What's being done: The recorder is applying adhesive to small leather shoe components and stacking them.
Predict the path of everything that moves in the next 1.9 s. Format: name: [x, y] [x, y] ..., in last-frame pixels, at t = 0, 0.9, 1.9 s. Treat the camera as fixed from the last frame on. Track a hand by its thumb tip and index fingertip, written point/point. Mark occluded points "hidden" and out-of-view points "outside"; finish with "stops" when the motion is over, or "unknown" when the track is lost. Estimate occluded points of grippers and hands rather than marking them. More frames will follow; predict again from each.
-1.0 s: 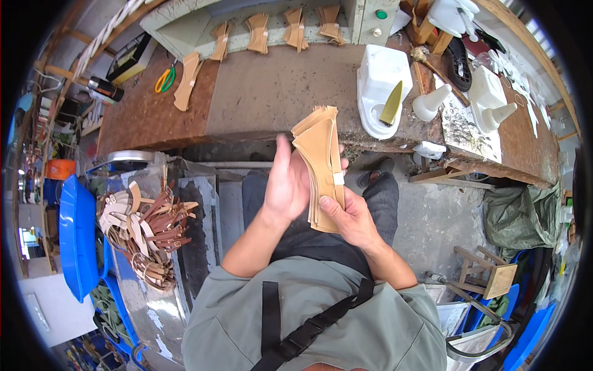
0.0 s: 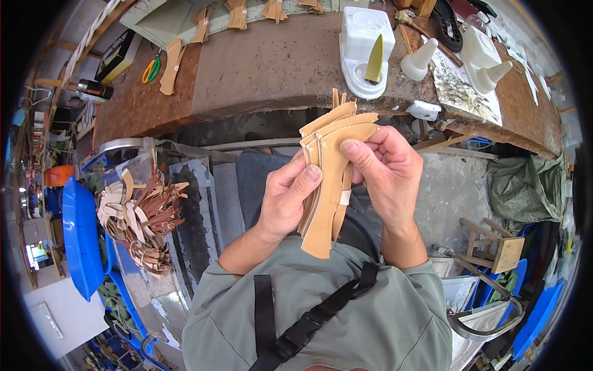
left hand: [312, 170]/[331, 149] [302, 166]/[331, 150] [301, 156]/[330, 141]
right hand: [347, 145]/[351, 146] [346, 165]/[345, 160] [342, 161]/[342, 159]

